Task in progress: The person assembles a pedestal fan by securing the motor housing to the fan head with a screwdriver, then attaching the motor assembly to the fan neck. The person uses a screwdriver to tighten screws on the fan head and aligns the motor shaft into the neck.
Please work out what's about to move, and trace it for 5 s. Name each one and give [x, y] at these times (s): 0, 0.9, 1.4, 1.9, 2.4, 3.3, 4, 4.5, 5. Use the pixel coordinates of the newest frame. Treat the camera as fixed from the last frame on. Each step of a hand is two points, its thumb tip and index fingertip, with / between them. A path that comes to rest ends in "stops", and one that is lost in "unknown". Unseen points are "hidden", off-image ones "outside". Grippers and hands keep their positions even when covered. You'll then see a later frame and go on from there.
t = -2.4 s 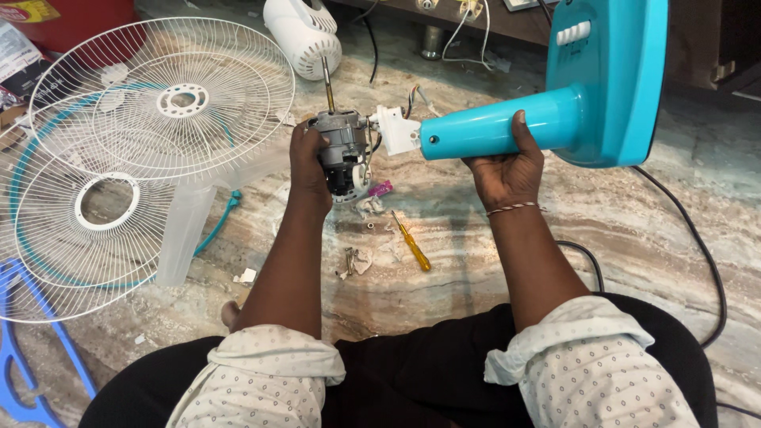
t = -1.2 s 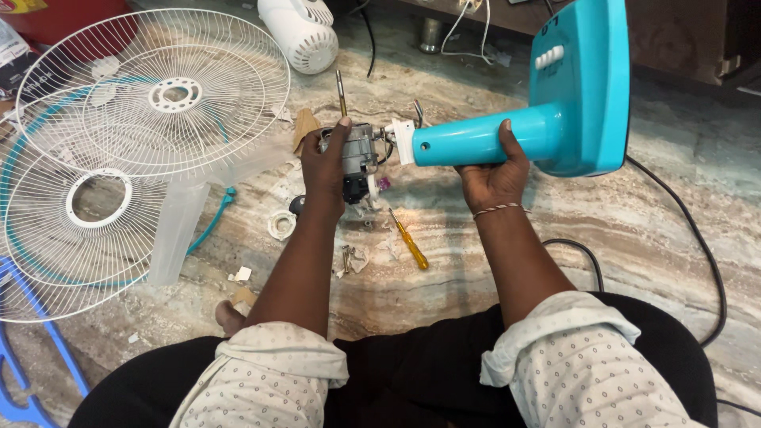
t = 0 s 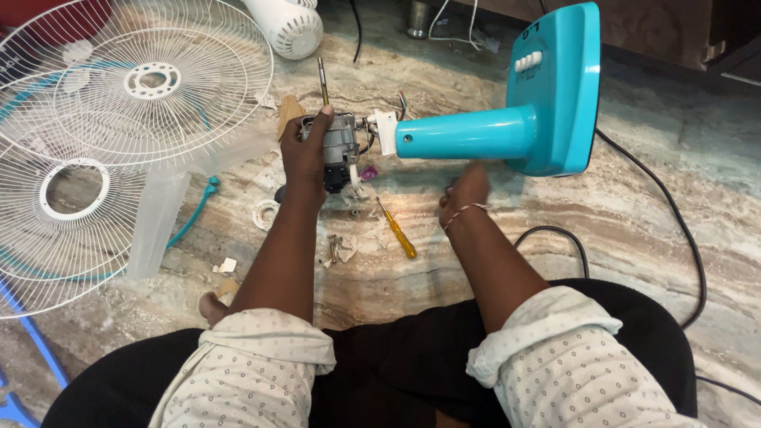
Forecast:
turquoise fan base with neck: [521, 128] [521, 128] [521, 128] [521, 128] [524, 132] [530, 142] [540, 150] [543, 170] [543, 186]
grey metal fan motor with shaft: [334, 140] [335, 143] [333, 140] [335, 138] [336, 141] [337, 142] [340, 141] [337, 132] [350, 121]
small metal screw: hidden hidden [398, 154] [409, 140] hidden hidden hidden hidden hidden
left hand: [328, 109]/[324, 120] [329, 110]/[323, 120] [326, 109]/[321, 118] [328, 111]/[321, 116] [331, 111]/[323, 118] [336, 118]/[326, 110] [337, 123]/[324, 111] [334, 112]/[326, 99] [334, 79]/[338, 86]
right hand: [473, 158]/[461, 165] [331, 255]/[327, 253] [410, 149]/[405, 147] [416, 141]/[418, 136] [408, 154]/[419, 130] [411, 167]/[420, 135] [412, 162]/[423, 131] [414, 155]/[429, 123] [415, 152]/[426, 120]

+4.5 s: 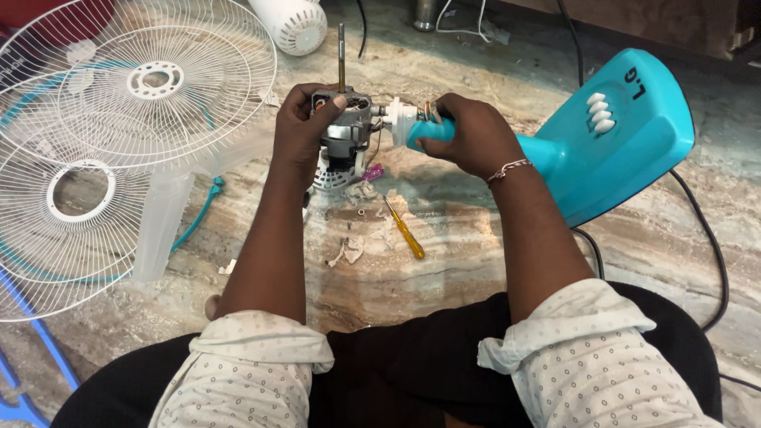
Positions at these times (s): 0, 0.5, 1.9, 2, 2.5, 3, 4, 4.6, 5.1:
turquoise fan base with neck: [559, 160] [559, 177] [555, 173] [554, 167] [560, 160] [564, 157] [570, 143] stops
grey metal fan motor with shaft: [344, 124] [358, 111] [374, 75] [374, 75] [382, 87] [392, 94] [387, 85] stops
left hand: [340, 102]/[332, 90] [340, 68]/[345, 76] [352, 61]/[352, 58] [350, 67]/[349, 58] [354, 95]/[352, 86] [370, 122]/[363, 112] [440, 166]/[429, 166] [436, 148]/[435, 147] [428, 148]/[431, 146]
right hand: [423, 147]/[438, 113] [425, 144]/[435, 110] [422, 127]/[436, 83] [421, 128]/[434, 84] [426, 140]/[428, 100] [448, 148]/[449, 102] [445, 139]/[451, 106] stops

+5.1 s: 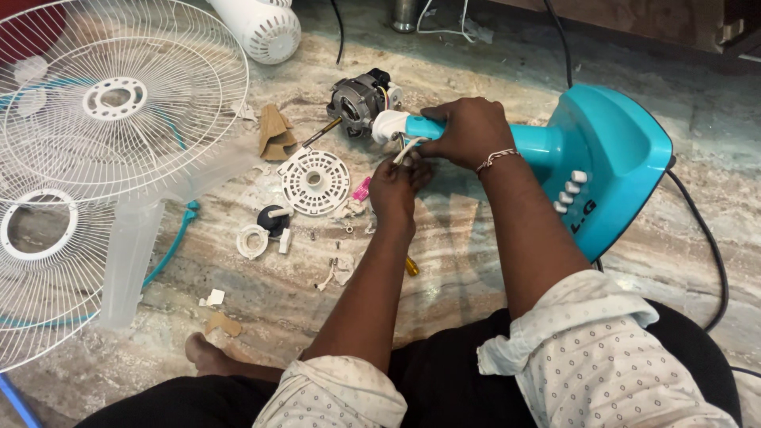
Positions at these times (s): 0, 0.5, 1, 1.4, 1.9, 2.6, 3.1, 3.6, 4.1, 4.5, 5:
turquoise fan base with neck: [559, 155] [549, 169] [545, 173] [542, 171] [540, 170] [535, 173] [531, 172] [527, 150] [529, 137] [521, 132] [532, 132]
left hand: [408, 160]/[411, 158] [408, 161]/[410, 155] [405, 162]/[405, 154] [402, 160]/[409, 155] [392, 162]/[397, 161] [390, 143]/[395, 150] [389, 147]/[393, 142] [385, 144]/[391, 137] [384, 140]/[385, 138] [386, 157]/[388, 151] [395, 165]/[393, 160]
right hand: [420, 154]/[427, 116] [424, 159]/[422, 119] [416, 170]/[413, 125] [417, 155]/[415, 126] [417, 161]/[416, 123] [412, 164]/[417, 128] [421, 163]/[416, 123] [453, 144]/[437, 114] [444, 152]/[423, 114] [437, 163]/[419, 126] [436, 165]/[426, 169]

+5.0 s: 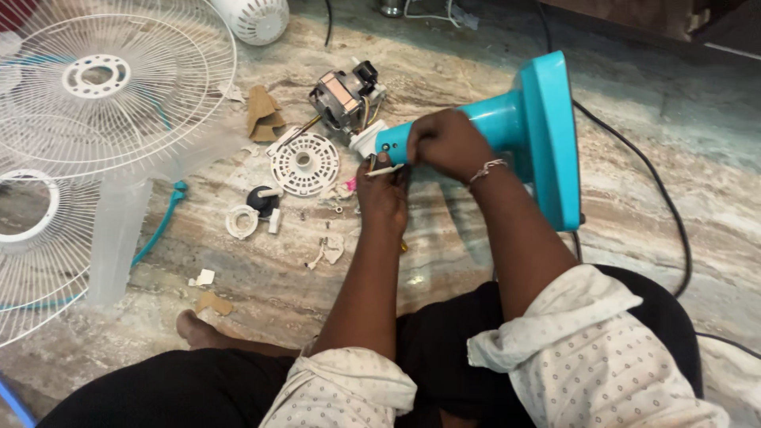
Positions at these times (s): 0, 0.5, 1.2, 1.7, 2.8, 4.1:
turquoise fan base with neck: [514, 124] [515, 120] [527, 112] [539, 101] [533, 89] [531, 82]
yellow-handled screwdriver: [403, 246] [415, 200] [433, 129] [421, 93] [405, 92] [412, 88]
left hand: [380, 153]/[378, 149] [388, 150]/[378, 152] [401, 148]/[390, 148] [416, 149]/[400, 152] [415, 141]/[402, 145] [370, 136]/[360, 138]
right hand: [421, 153]/[411, 156] [405, 245]/[416, 231] [449, 129]/[455, 116] [434, 100]/[420, 71] [418, 109]/[404, 87] [421, 100]/[412, 84]

